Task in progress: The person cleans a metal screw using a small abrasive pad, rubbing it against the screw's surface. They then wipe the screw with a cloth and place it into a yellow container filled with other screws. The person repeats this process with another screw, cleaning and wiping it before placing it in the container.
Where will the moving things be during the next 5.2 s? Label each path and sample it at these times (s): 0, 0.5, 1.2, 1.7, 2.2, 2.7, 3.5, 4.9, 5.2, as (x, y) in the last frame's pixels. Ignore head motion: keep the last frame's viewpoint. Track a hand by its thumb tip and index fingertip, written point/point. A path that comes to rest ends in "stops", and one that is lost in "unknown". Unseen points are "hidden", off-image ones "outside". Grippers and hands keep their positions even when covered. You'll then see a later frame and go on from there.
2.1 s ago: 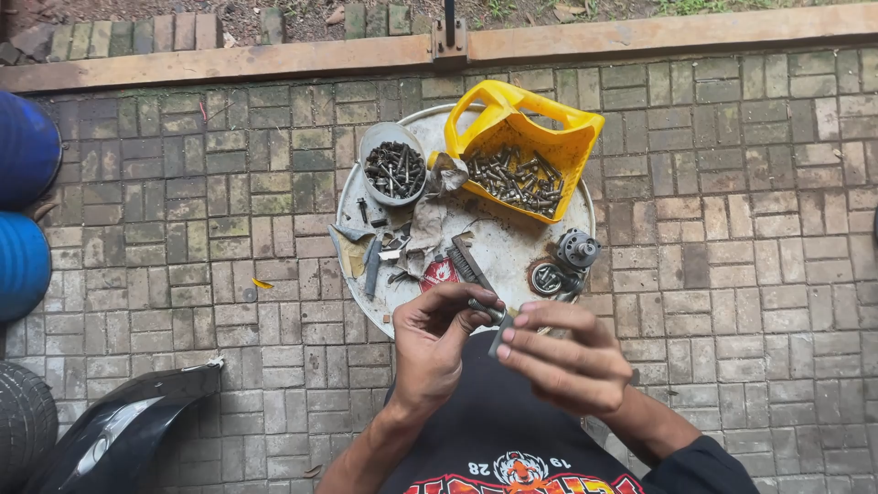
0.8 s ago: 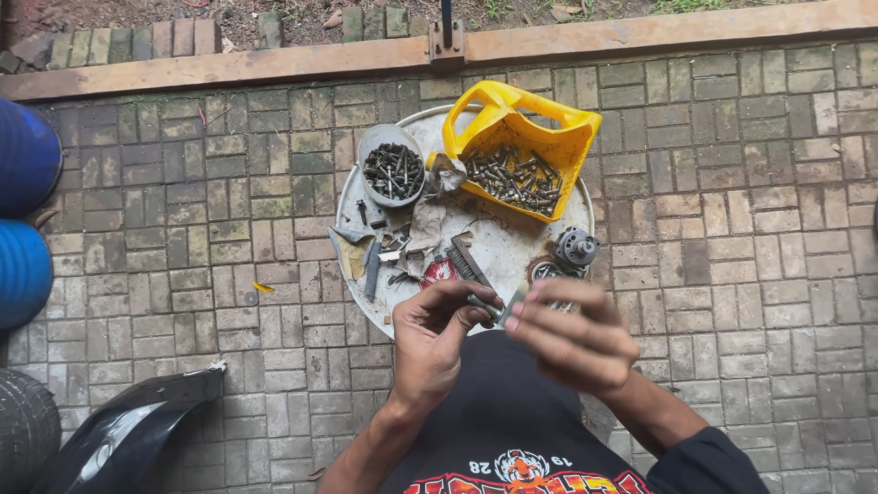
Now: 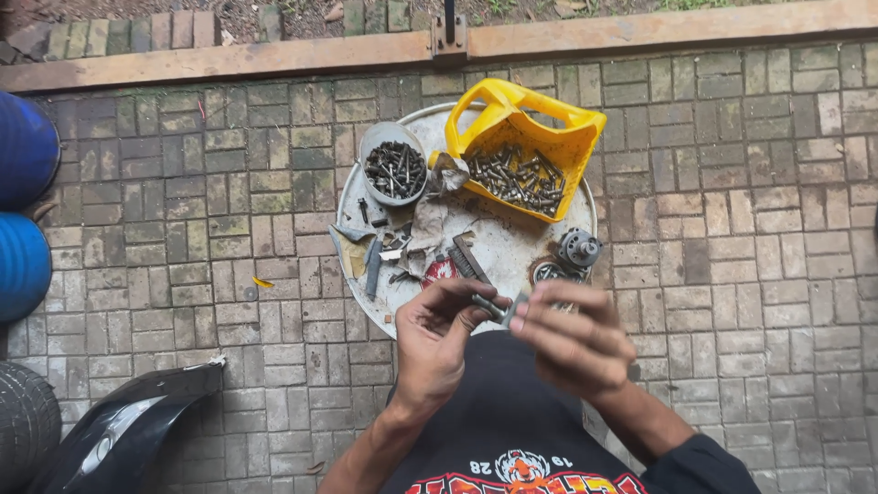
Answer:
small grey abrasive pad: (516, 307) (509, 310) (493, 286) (490, 308) (484, 328) (506, 233) (493, 257) stops
metal screw: (488, 307) (481, 309) (482, 284) (482, 309) (479, 329) (466, 288) (390, 288) (471, 310) (474, 289)
dirty grey-white cloth: (431, 213) (431, 213) (431, 213) (431, 213) (431, 213) (431, 213) (415, 215) (480, 297) (487, 298)
left hand: (487, 302)/(490, 294) (479, 305)/(480, 295) (479, 291)/(476, 277) (483, 309)/(485, 300) (483, 311)/(490, 308) (464, 288)/(470, 280) (393, 290)/(387, 282) (463, 305)/(478, 309) (464, 292)/(468, 295)
right hand: (532, 335)/(513, 321) (523, 335)/(503, 328) (494, 286)/(498, 293) (501, 329)/(496, 314) (493, 357)/(487, 348) (510, 220)/(505, 217) (415, 244)/(412, 239) (478, 296)/(484, 300) (512, 287)/(501, 287)

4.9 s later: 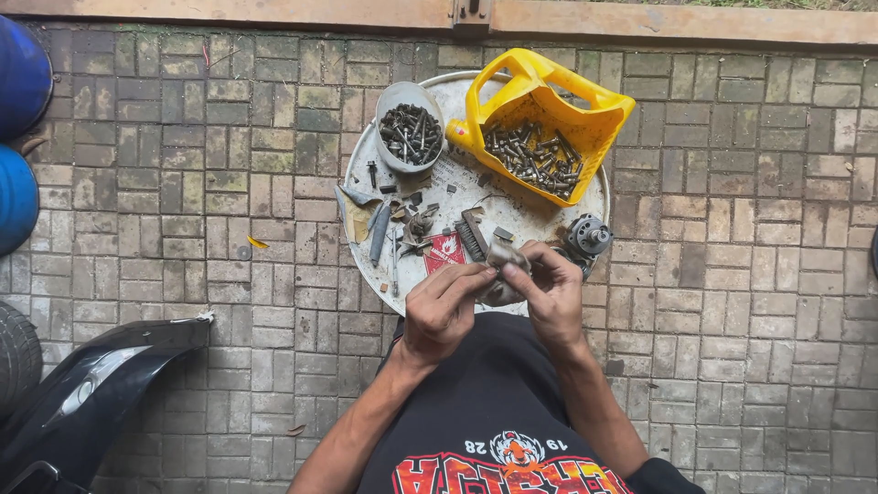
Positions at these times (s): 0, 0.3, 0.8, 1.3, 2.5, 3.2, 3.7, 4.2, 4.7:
metal screw: (490, 279) (495, 257) hidden hidden (500, 256) hidden hidden hidden hidden
dirty grey-white cloth: (505, 263) (512, 266) (505, 276) (495, 275) (518, 254) (498, 269) (483, 263) (484, 269) (470, 225)
left hand: (482, 272)/(497, 278) (485, 260)/(489, 263) (484, 263)/(493, 269) (475, 267)/(486, 271) (489, 254)/(494, 255) (481, 260)/(490, 274) (437, 175)/(390, 146) (489, 261)/(479, 281) (479, 254)/(464, 210)
right hand: (495, 266)/(501, 271) (531, 260)/(520, 260) (504, 269)/(509, 270) (497, 267)/(493, 276) (523, 248)/(510, 239) (503, 253)/(500, 259) (482, 250)/(478, 255) (492, 256)/(487, 245) (517, 216)/(522, 206)

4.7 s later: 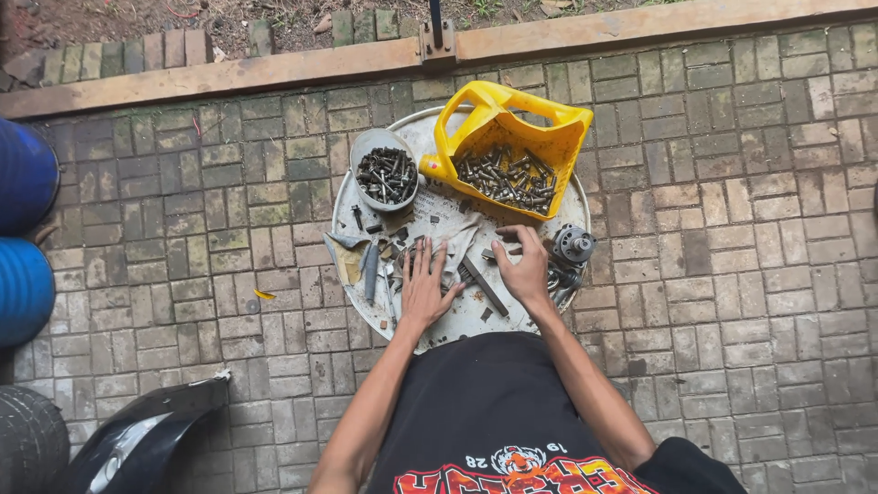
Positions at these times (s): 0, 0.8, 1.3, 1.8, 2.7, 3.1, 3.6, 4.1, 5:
metal screw: hidden hidden (483, 157) (487, 237) (475, 266) (487, 263) hidden hidden hidden
dirty grey-white cloth: (450, 257) (454, 257) (454, 255) (436, 253) (462, 269) (476, 272) (479, 277) (483, 288) (477, 281)
left hand: (467, 281)/(446, 242) (470, 293)/(448, 248) (451, 280)/(449, 255) (412, 246)/(417, 254) (468, 266)/(470, 266) (482, 276)/(478, 261) (479, 269)/(471, 267) (481, 277)/(483, 305) (465, 269)/(473, 273)
right hand: (495, 241)/(499, 231) (465, 175)/(477, 172) (480, 163)/(489, 158) (496, 233)/(495, 221) (477, 269)/(484, 254) (495, 250)/(491, 252) (490, 266)/(489, 265) (497, 272)/(496, 276) (482, 268)/(483, 284)

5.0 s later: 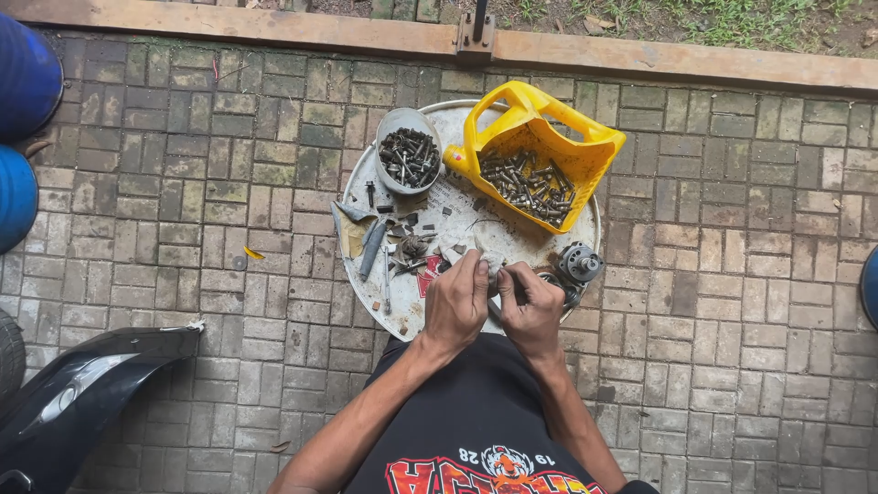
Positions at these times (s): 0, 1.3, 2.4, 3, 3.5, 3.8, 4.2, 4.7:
dirty grey-white cloth: (491, 277) (495, 289) (537, 316) (505, 295) (518, 296) (511, 294) (506, 306) (507, 302)
left hand: (482, 263)/(487, 269) (497, 259)/(495, 258) (528, 333)/(525, 273) (493, 296)/(489, 282) (509, 296)/(503, 300) (502, 296)/(494, 297) (492, 292)/(494, 323) (495, 305)/(502, 311)
right hand: (498, 265)/(496, 281) (486, 306)/(484, 292) (555, 313)/(541, 301) (507, 293)/(507, 285) (524, 287)/(523, 286) (516, 280)/(516, 285) (502, 310)/(504, 310) (518, 291)/(510, 299)

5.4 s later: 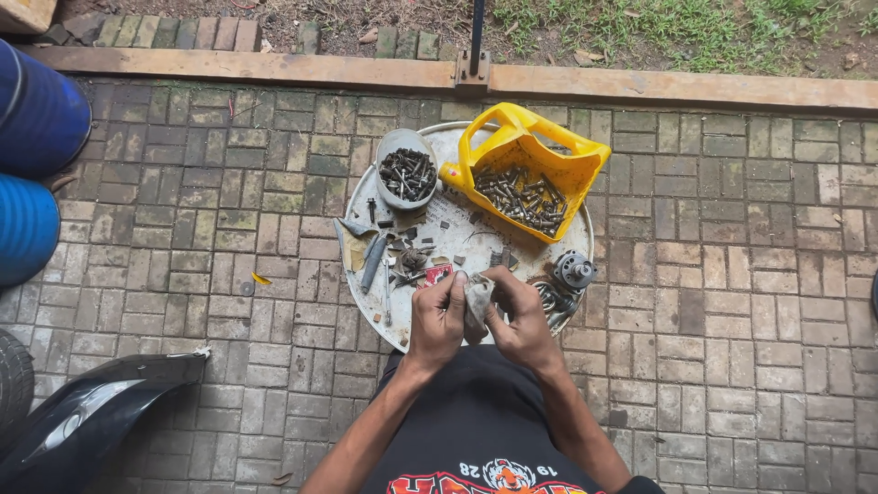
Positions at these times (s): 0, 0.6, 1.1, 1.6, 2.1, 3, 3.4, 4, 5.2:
small grey abrasive pad: (509, 258) (509, 258) (509, 258) (509, 258) (509, 258) (509, 258) (509, 258) (493, 247) (476, 240)
metal screw: hidden hidden hidden hidden hidden (401, 243) (417, 249) (432, 260) (480, 286)
dirty grey-white cloth: (477, 302) (482, 289) (489, 271) (493, 254) (468, 250) (408, 252) stops
wire brush: (495, 261) (495, 261) (495, 261) (495, 261) (495, 261) (495, 261) (492, 282) (448, 256) (448, 256)
left hand: (458, 276)/(464, 314) (464, 268)/(466, 309) (470, 263)/(474, 274) (497, 268)/(491, 253) (485, 271)/(484, 253) (414, 246)/(410, 234) (427, 255)/(415, 244) (438, 267)/(434, 254) (480, 281)/(488, 278)
right hand: (478, 295)/(472, 287) (493, 276)/(488, 301) (498, 274)/(490, 287) (499, 256)/(489, 282) (477, 273)/(478, 272) (429, 328)/(425, 302) (488, 303)/(510, 284) (496, 258)/(511, 248) (493, 301)/(484, 304)

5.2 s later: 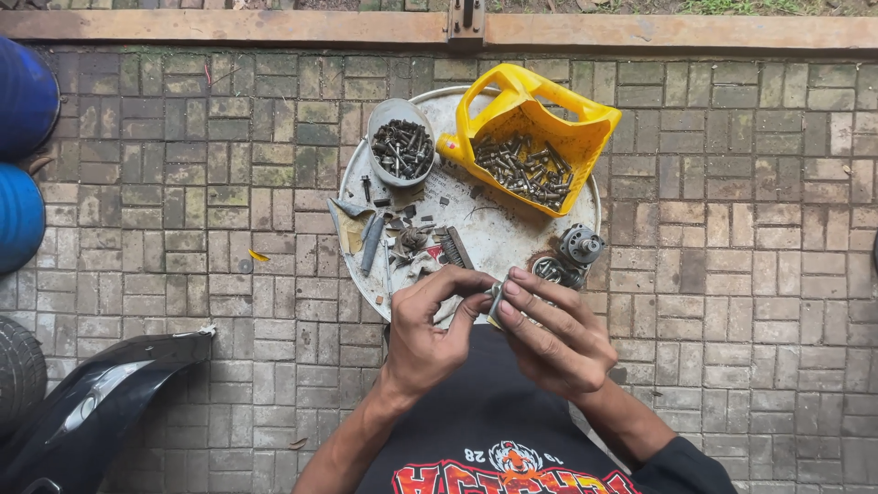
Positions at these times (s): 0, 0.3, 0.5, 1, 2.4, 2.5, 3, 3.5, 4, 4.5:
small grey abrasive pad: (495, 305) (495, 293) (494, 293) (474, 309) (463, 233) (460, 289) (469, 233) (464, 304) (490, 255) (482, 293)
metal screw: (488, 294) (500, 309) (500, 310) (498, 308) (499, 298) (493, 297) (501, 300) (496, 302) stops
left hand: (488, 288)/(496, 285) (493, 305)/(498, 304) (491, 304)/(497, 303) (485, 302)/(497, 303) (474, 290)/(497, 289) (461, 292)/(491, 290) (476, 290)/(495, 292) (463, 301)/(493, 295) (494, 296)/(503, 301) (494, 301)/(502, 301)
right hand: (503, 310)/(494, 315) (522, 318)/(520, 306) (528, 324)/(519, 309) (516, 351)/(512, 326) (532, 310)/(521, 300) (521, 365)/(503, 338) (541, 306)/(528, 298) (522, 376)/(501, 347) (530, 320)/(520, 310) (532, 373)/(506, 334)

